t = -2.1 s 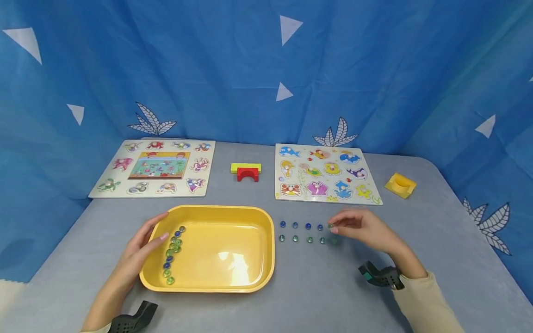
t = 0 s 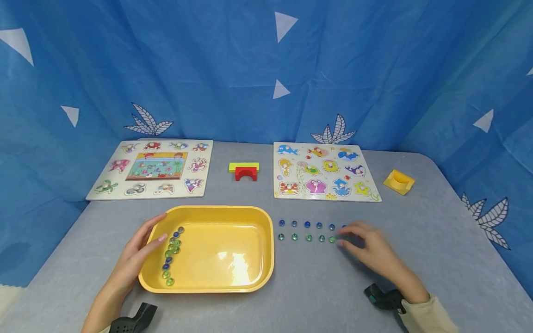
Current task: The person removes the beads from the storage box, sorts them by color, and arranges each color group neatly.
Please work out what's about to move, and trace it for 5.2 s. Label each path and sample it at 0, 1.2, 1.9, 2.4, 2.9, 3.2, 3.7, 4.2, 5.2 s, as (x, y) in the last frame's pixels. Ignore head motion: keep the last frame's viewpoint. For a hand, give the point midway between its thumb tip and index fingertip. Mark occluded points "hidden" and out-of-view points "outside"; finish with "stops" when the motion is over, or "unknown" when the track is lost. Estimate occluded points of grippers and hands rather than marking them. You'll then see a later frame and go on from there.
green glass bead: hidden hidden hidden hidden (174, 248) (173, 244) (184, 208) (303, 194) (361, 242)
right hand: (340, 241) (347, 229) (210, 228) (168, 251) (167, 252) (168, 249) (183, 210) (305, 193) (363, 245)

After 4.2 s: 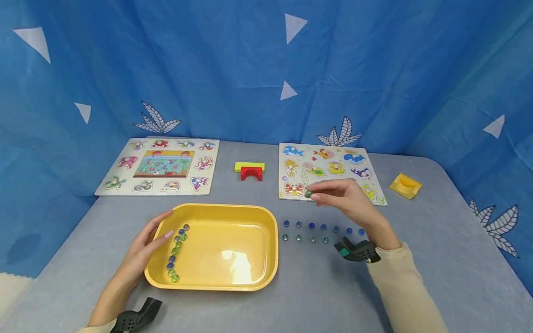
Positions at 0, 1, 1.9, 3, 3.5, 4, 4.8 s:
green glass bead: (308, 194) (366, 245) stops
light blue glass bead: (186, 227) (186, 227) (186, 227) (186, 228) (183, 228) (194, 213) (370, 216)
right hand: (310, 194) (368, 248) (311, 214) (180, 229) (178, 229) (192, 214) (372, 218)

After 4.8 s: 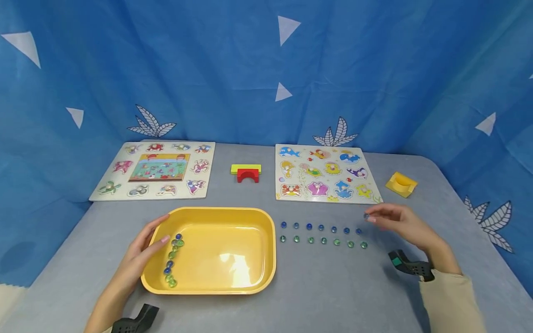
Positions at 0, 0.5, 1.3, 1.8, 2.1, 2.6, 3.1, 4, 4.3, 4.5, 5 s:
light blue glass bead: (366, 216) (372, 231) stops
green glass bead: (180, 243) (180, 243) (180, 243) (180, 243) (180, 243) (180, 242) (180, 241) (233, 193) (315, 189) (357, 205) (379, 243)
right hand: (369, 217) (375, 232) (358, 203) (213, 218) (170, 244) (171, 240) (172, 243) (231, 195) (316, 190) (360, 208) (379, 246)

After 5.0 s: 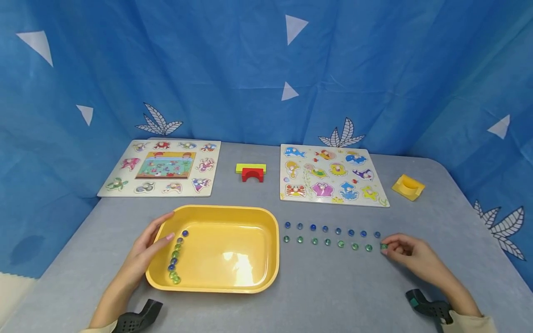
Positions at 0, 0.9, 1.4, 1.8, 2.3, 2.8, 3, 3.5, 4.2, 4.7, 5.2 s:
dark blue glass bead: (185, 233) (185, 233) (185, 233) (185, 233) (183, 233) (181, 234) (179, 231) (177, 220) (324, 199) (398, 236) (392, 235)
right hand: (384, 249) (401, 234) (289, 217) (192, 222) (174, 234) (177, 236) (176, 233) (174, 223) (325, 199) (400, 234) (394, 236)

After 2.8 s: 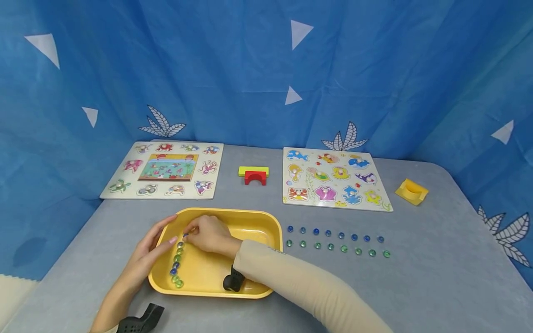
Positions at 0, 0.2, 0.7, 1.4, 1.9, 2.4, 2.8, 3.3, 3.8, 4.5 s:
dark blue glass bead: (184, 237) (183, 235) (181, 224) (328, 203) (402, 241) (396, 240) stops
right hand: (179, 238) (178, 235) (176, 226) (329, 203) (404, 238) (398, 240) (397, 241) (400, 241) (397, 243) (389, 234)

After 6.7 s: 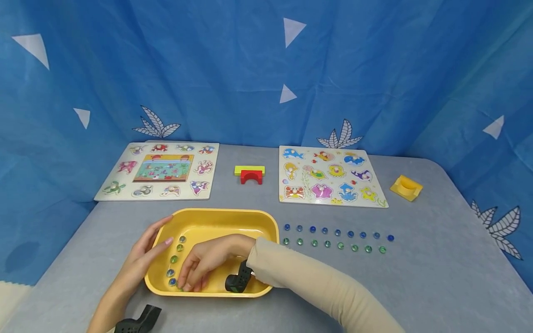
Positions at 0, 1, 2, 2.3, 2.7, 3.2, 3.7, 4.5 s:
green glass bead: hidden (295, 228) (398, 250) stops
right hand: (180, 292) (296, 229) (399, 253) (400, 253) (396, 239) (267, 235) (168, 251) (171, 257)

